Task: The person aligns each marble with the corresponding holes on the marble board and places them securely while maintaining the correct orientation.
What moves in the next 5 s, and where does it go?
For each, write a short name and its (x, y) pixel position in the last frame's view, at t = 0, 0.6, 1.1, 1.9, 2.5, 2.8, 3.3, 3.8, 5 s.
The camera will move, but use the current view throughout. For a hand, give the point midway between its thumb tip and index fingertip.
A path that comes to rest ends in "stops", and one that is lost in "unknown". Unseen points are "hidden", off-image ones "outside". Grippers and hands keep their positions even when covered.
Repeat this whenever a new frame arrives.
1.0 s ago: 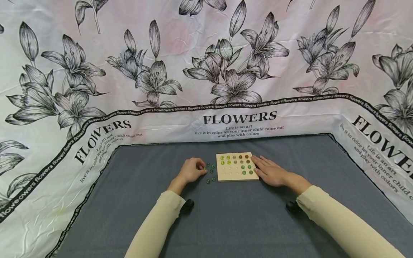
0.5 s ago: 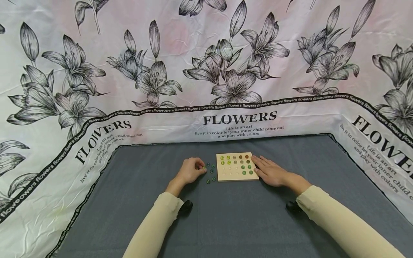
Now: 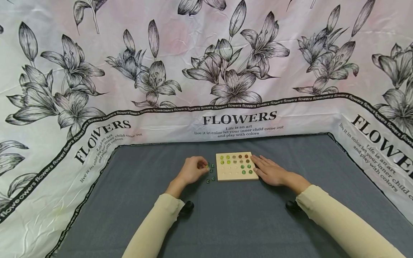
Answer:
yellow-green glass marble: (208, 168) (218, 167) (228, 168) (235, 168) stops
left hand: (212, 166) (222, 167) (233, 168) (239, 167) (232, 161) (223, 161) (211, 176) (211, 182) (210, 179)

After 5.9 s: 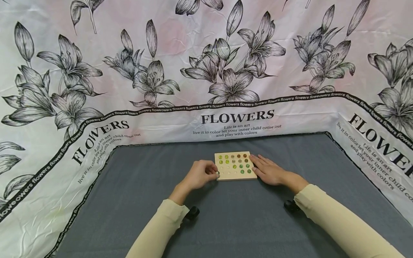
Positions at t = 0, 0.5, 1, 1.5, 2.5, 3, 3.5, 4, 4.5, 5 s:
green glass marble: (217, 173) (228, 171) (233, 171) stops
left hand: (222, 174) (232, 172) (237, 171) (239, 172) (214, 164) (210, 163) (211, 163) (211, 164) (211, 164) (218, 164)

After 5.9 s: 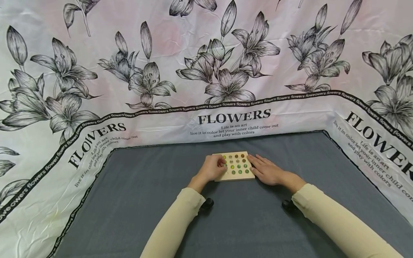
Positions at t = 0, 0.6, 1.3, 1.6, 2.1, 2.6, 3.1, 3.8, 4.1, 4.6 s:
left hand: (229, 165) (228, 163) (211, 161) (211, 163) (213, 164) (212, 164) (207, 162) (211, 164) (214, 166) (219, 168)

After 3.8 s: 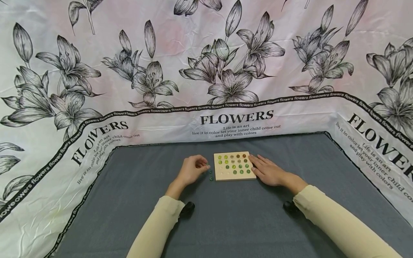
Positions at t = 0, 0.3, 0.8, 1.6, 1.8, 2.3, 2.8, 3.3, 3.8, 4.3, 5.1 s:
green glass marble: (208, 165) (211, 167) (215, 170) (223, 171) (225, 171) (227, 173) stops
left hand: (212, 165) (215, 167) (220, 169) (228, 171) (230, 171) (231, 173) (231, 173) (220, 167) (214, 168) (214, 169) (214, 172)

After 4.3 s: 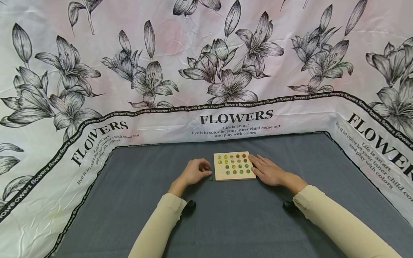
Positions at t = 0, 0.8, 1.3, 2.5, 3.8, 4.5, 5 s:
dark green glass marble: (210, 171) (210, 171) (209, 170) (219, 167) stops
left hand: (214, 168) (214, 171) (214, 170) (223, 167) (219, 168) (214, 177) (216, 178)

